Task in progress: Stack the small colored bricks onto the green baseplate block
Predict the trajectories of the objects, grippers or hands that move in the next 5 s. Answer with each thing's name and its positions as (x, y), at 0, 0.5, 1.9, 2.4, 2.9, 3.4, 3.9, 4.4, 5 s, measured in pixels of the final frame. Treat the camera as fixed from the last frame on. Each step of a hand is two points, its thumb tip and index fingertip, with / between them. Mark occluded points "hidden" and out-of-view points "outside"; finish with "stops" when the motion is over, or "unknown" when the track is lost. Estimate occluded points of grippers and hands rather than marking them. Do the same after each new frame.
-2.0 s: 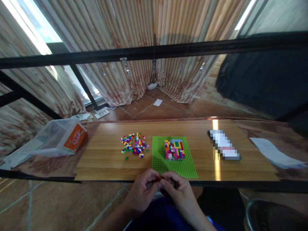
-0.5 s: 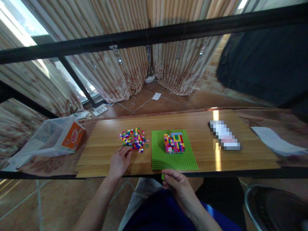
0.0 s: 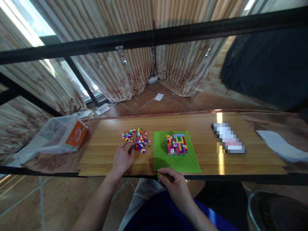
blue brick: hidden hidden hidden hidden hidden (137, 141) (139, 150) hidden hidden
left hand: (132, 149)/(135, 144) (131, 148)/(132, 144) (141, 150)/(143, 151) (134, 145)/(136, 142) (133, 141)/(134, 138) (137, 144)/(138, 142) (139, 152)/(141, 150) (135, 153)/(137, 149) (137, 153)/(138, 149)
right hand: (159, 175)/(157, 173) (148, 147)/(144, 147) (144, 148)/(141, 151) (142, 137)/(142, 135) (140, 137)/(141, 136) (138, 143)/(136, 141) (139, 150)/(137, 152) (144, 143)/(141, 143) (141, 132)/(141, 133)

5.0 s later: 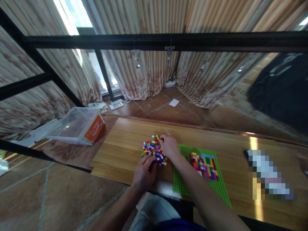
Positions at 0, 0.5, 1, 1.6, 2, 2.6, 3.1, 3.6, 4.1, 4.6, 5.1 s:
dark green brick: hidden hidden hidden (157, 158) (201, 158) (198, 151) (198, 151) (198, 151) (197, 151) hidden hidden
left hand: (155, 163)/(158, 159) (154, 163)/(157, 159) (153, 161)/(156, 159) (153, 160)/(154, 155) stops
right hand: (160, 140)/(159, 140) (161, 142)/(158, 142) (157, 147)/(154, 145) (159, 159)/(155, 159) (206, 160)/(201, 158) (202, 152)/(198, 152) (202, 153)/(199, 154) (201, 154)/(197, 154) (200, 152)/(197, 154) stops

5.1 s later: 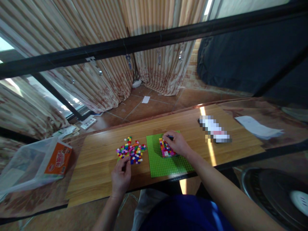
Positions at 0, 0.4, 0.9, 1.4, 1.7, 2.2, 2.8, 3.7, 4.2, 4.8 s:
pink brick: hidden hidden hidden hidden hidden (148, 142) (163, 138) (163, 137) (166, 137) (163, 138)
left hand: (130, 162)/(130, 158) (132, 162)/(132, 158) (130, 157)/(131, 153) (131, 149)/(131, 149) (129, 150)/(131, 150) (147, 143)/(149, 143) (161, 138)/(164, 139) (162, 139)/(165, 138) (166, 136)/(168, 138) (161, 137)/(164, 137)
right hand: (164, 137)/(163, 140) (163, 137)/(163, 139) (185, 138)/(182, 141) (182, 140)/(181, 143) stops

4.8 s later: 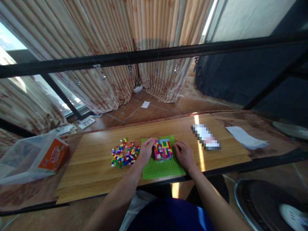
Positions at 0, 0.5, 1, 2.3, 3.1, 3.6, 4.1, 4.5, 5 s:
left hand: (155, 140)/(158, 141) (143, 141)/(146, 139) (136, 155)/(139, 152) (147, 154)/(148, 153) (147, 155)/(148, 155) (148, 158)/(148, 158) (149, 160)/(149, 160) (144, 155)/(144, 156) (148, 158)/(148, 157)

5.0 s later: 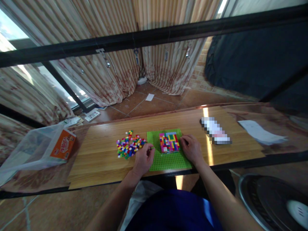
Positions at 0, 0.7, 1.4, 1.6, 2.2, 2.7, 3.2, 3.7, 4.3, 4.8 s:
small white brick: (153, 147) (153, 147) (155, 148) (154, 144) (159, 137) (160, 137) (161, 136) hidden hidden hidden
left hand: (154, 150)/(154, 149) (154, 151)/(154, 150) (154, 150)/(155, 150) (154, 146)/(155, 145) (158, 138)/(159, 137) (159, 138)/(161, 137) (160, 137)/(160, 137) (160, 133)/(161, 130) (163, 134)/(166, 134) (163, 134)/(166, 134)

